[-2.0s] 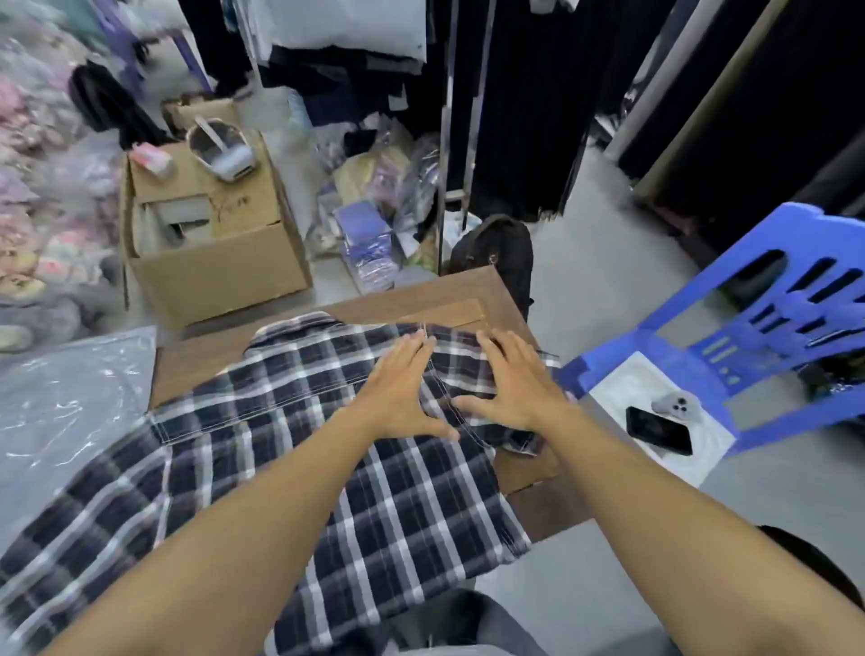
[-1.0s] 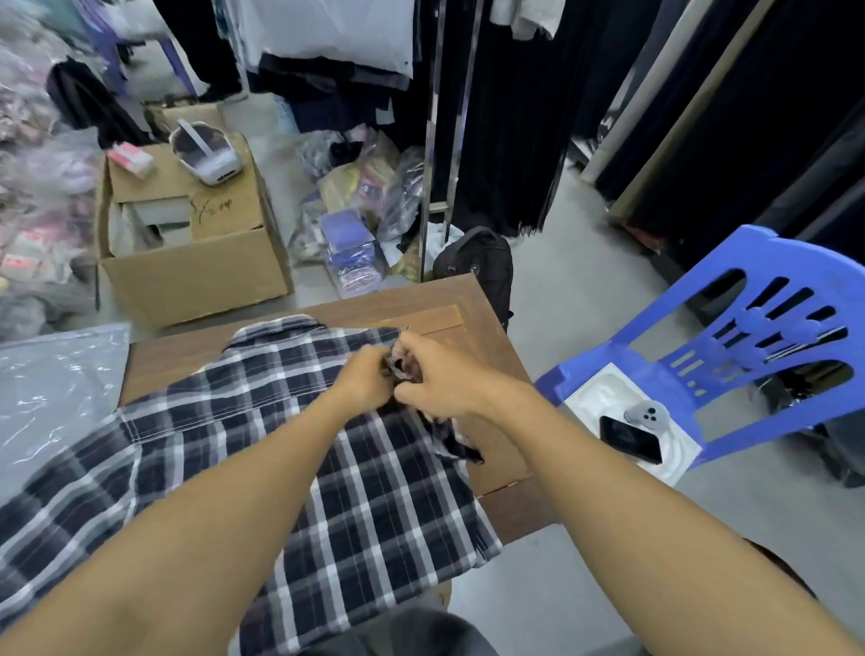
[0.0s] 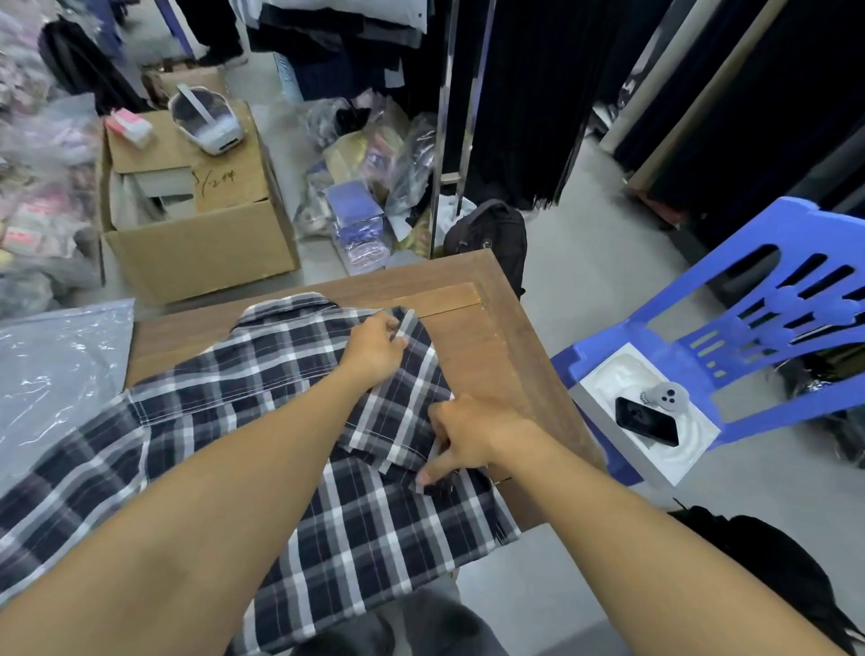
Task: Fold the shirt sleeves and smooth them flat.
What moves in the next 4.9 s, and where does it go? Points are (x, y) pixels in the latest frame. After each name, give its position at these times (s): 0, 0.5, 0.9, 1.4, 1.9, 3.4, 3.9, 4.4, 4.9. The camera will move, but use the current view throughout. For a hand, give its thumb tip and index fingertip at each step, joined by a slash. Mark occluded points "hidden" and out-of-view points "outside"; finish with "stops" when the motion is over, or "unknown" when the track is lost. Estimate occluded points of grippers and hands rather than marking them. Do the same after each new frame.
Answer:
dark plaid shirt: (318, 480) (306, 486) (301, 492) (307, 494) (311, 494) (337, 415) (304, 435) (348, 421) (350, 421)
left hand: (406, 333)/(398, 327) (413, 403)/(382, 346) (379, 389)/(367, 356) (380, 388)/(403, 343) (362, 334)/(364, 328) (117, 350)/(100, 354) (83, 386)/(55, 398) (309, 353)/(285, 369) (238, 394)/(217, 385)
right hand: (420, 483)/(443, 438) (489, 494)/(473, 424) (475, 448)/(466, 438) (441, 493)/(454, 444) (417, 361)/(434, 364) (244, 296)/(243, 286) (217, 310)/(195, 316) (276, 293)/(265, 295) (229, 297)/(247, 305)

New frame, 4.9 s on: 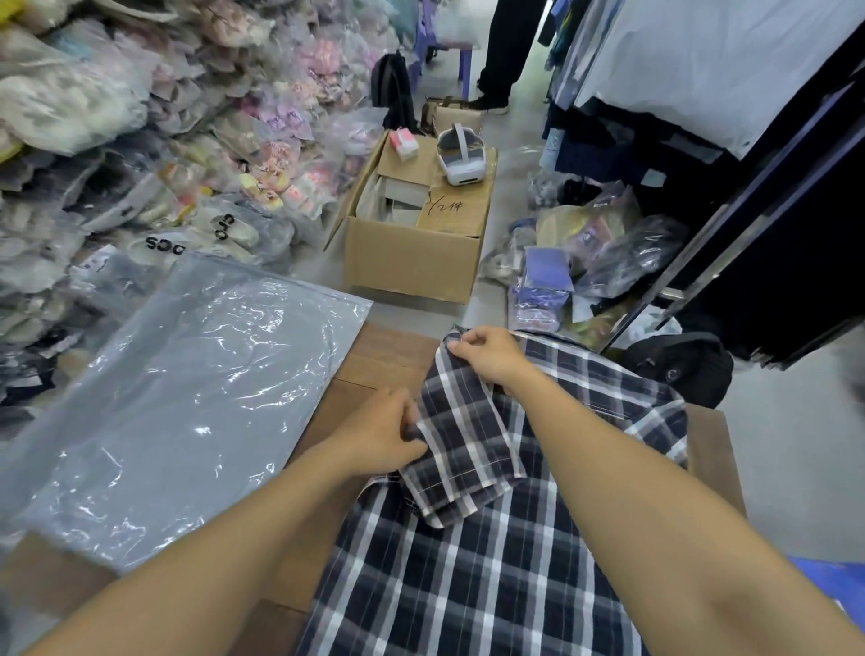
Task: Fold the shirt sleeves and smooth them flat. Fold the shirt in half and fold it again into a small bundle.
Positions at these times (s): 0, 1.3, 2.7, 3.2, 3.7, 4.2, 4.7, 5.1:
dark plaid shirt: (507, 527) (504, 538) (516, 524) (525, 486) (529, 440) (485, 618) (498, 588) (501, 553)
left hand: (424, 440)/(413, 422) (398, 461)/(403, 461) (451, 351)/(433, 330) (458, 289)/(446, 287) (444, 199)/(427, 186) (401, 421)/(390, 415) (415, 407)/(388, 444) (400, 385)/(396, 399)
right hand: (450, 340)/(458, 353) (505, 429)/(495, 397) (677, 425)/(684, 414) (688, 352)/(683, 353) (772, 284)/(755, 276) (710, 502)/(705, 522) (661, 486)/(672, 528) (636, 508)/(628, 504)

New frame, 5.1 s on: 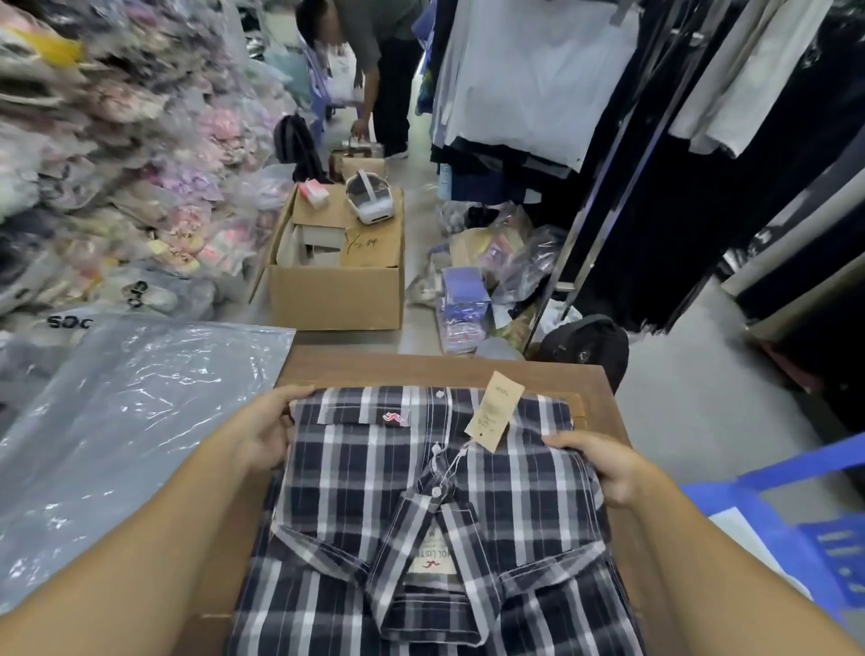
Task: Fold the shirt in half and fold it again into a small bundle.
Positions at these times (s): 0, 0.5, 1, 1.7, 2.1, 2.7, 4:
dark plaid shirt: (437, 514) (436, 448) (435, 453) (434, 471) (437, 474) (436, 472) (461, 501)
left hand: (325, 389)/(325, 404) (354, 306)/(354, 323) (359, 378)/(350, 381) (338, 476)/(330, 465) (345, 481)/(307, 460) (320, 367)/(307, 364) (457, 540)/(464, 419)
right hand: (537, 448)/(537, 452) (540, 345)/(542, 353) (535, 410)/(535, 403) (563, 483)/(558, 476) (547, 465)/(561, 467) (544, 357)/(542, 360) (566, 468)/(564, 425)

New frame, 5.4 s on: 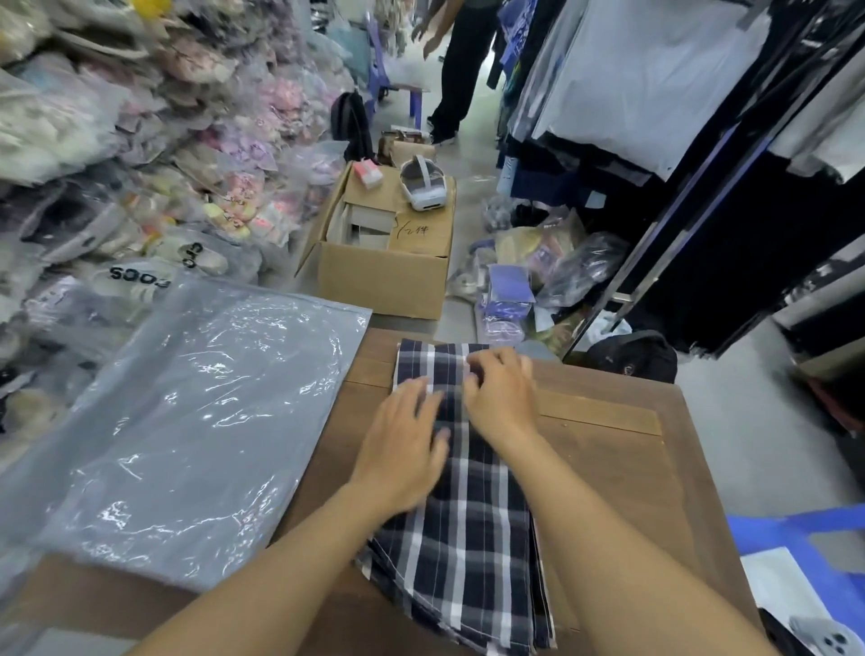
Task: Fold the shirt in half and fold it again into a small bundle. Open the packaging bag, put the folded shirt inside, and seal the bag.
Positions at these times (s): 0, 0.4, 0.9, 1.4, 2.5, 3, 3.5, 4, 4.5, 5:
dark plaid shirt: (457, 500) (458, 493) (444, 479) (455, 500) (455, 491) (550, 511) (550, 461) stops
translucent gray plastic packaging bag: (196, 426) (196, 426) (196, 426) (196, 426) (196, 426) (196, 426) (190, 414) (186, 432) (195, 458) (211, 469)
left hand: (447, 424)/(439, 383) (465, 442)/(450, 394) (430, 349)/(423, 350) (527, 508)/(489, 417) (400, 421)/(379, 406) (492, 417)/(480, 415) (328, 409)/(302, 379) (302, 462)/(290, 457) (349, 353)/(329, 373) (367, 413)/(349, 423)
right hand: (471, 370)/(469, 354) (463, 398)/(473, 368) (511, 369)/(499, 368) (473, 387)/(477, 362) (500, 420)/(523, 418) (588, 432)/(612, 428) (378, 361)/(390, 348) (352, 354)/(352, 350) (358, 417)/(352, 392) (363, 390)/(363, 393)

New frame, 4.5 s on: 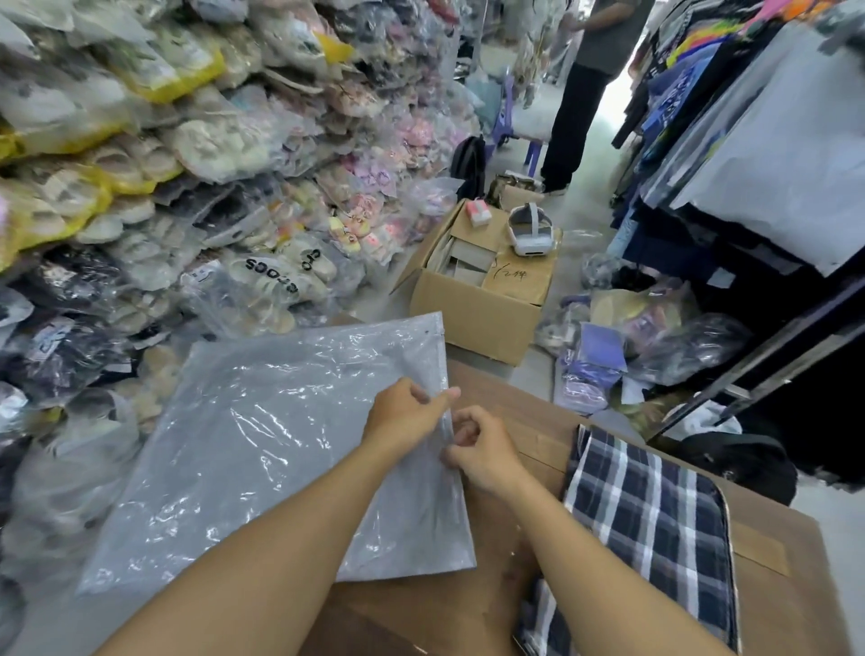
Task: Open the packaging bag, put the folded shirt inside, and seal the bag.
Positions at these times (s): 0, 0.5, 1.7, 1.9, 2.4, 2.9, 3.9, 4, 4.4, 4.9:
dark plaid shirt: (642, 555) (642, 555) (642, 555) (642, 555) (642, 555) (642, 555) (620, 586) (619, 583) (610, 567) (565, 552)
translucent gray plastic packaging bag: (297, 453) (310, 465) (365, 405) (359, 433) (344, 456) (368, 411) (382, 400) (384, 399) (379, 398) (368, 394)
left hand: (453, 390)/(427, 403) (462, 455)/(443, 460) (434, 362)/(436, 362) (459, 417)/(460, 415) (460, 481)/(464, 482) (460, 357)/(461, 357) (507, 401)/(502, 400) (507, 403)/(502, 401) (502, 399)/(496, 397) (486, 401)/(484, 398)
right hand: (446, 454)/(445, 428) (460, 430)/(459, 433) (503, 458)/(509, 478) (511, 433)/(512, 439) (538, 402)/(532, 423) (490, 488)/(498, 472) (647, 484)/(644, 451) (645, 482)/(637, 446) (639, 448)/(611, 427) (508, 477)/(480, 462)

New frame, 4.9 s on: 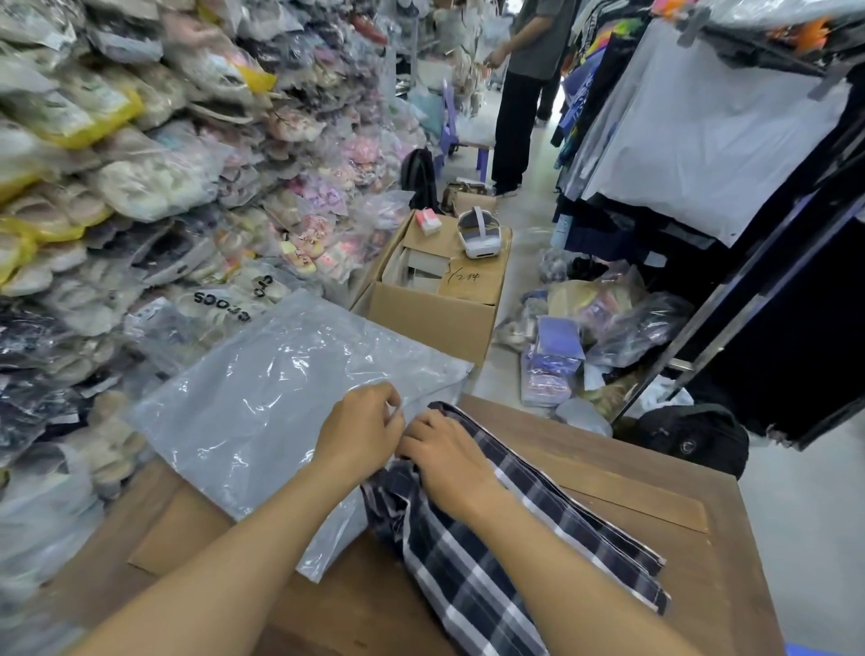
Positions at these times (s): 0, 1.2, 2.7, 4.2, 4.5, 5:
dark plaid shirt: (493, 541) (469, 544) (281, 454) (372, 479) (383, 478) (389, 481)
translucent gray plastic packaging bag: (291, 413) (281, 429) (302, 467) (378, 477) (391, 484) (393, 487)
left hand: (398, 404)/(398, 401) (406, 458)/(400, 457) (422, 478)/(426, 471) (538, 370)/(542, 380) (550, 365)/(554, 376) (518, 384)/(516, 371)
right hand: (433, 475)/(403, 465) (578, 533)/(627, 534) (423, 481)/(414, 466) (516, 508)/(525, 522) outside (515, 501)/(526, 514)

